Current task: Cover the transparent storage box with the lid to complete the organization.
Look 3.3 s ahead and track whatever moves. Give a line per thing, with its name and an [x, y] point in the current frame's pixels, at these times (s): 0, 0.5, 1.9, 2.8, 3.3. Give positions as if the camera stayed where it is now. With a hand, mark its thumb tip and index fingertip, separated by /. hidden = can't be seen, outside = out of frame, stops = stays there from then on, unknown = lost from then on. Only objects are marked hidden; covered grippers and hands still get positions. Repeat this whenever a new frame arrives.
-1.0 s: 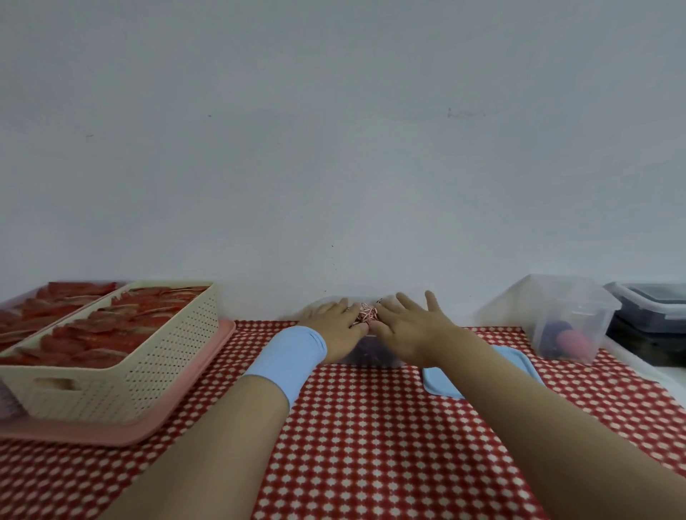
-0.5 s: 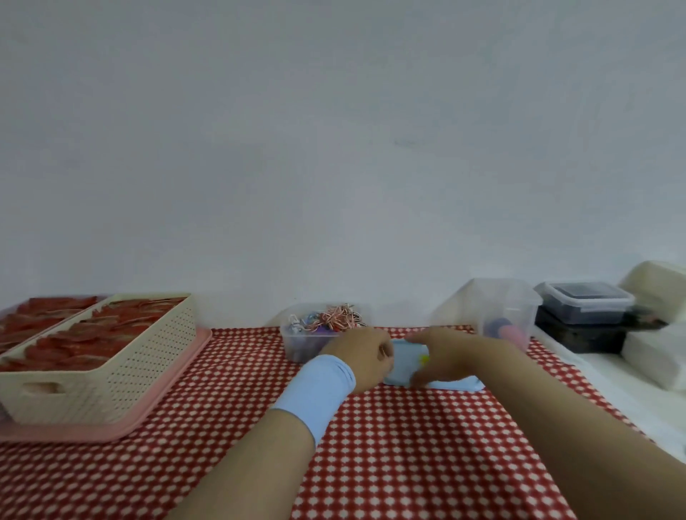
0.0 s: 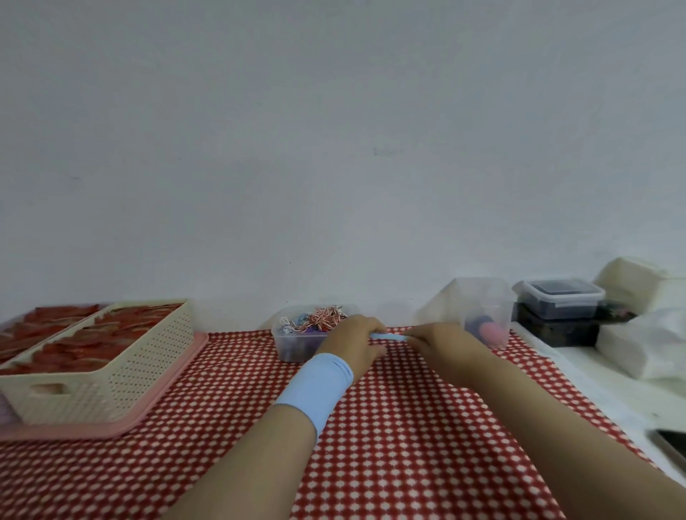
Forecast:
light blue lid with yellow sticker: [394, 338] [348, 297] [319, 319] stops
left hand: [383, 343]/[386, 330] [310, 309]/[315, 308] [298, 320]/[294, 311] [301, 320]/[299, 317] [303, 319]/[294, 314]
right hand: [407, 337]/[403, 342] [349, 324]/[374, 292] [344, 320]/[348, 314] [351, 318]/[352, 309] [348, 317]/[350, 316]

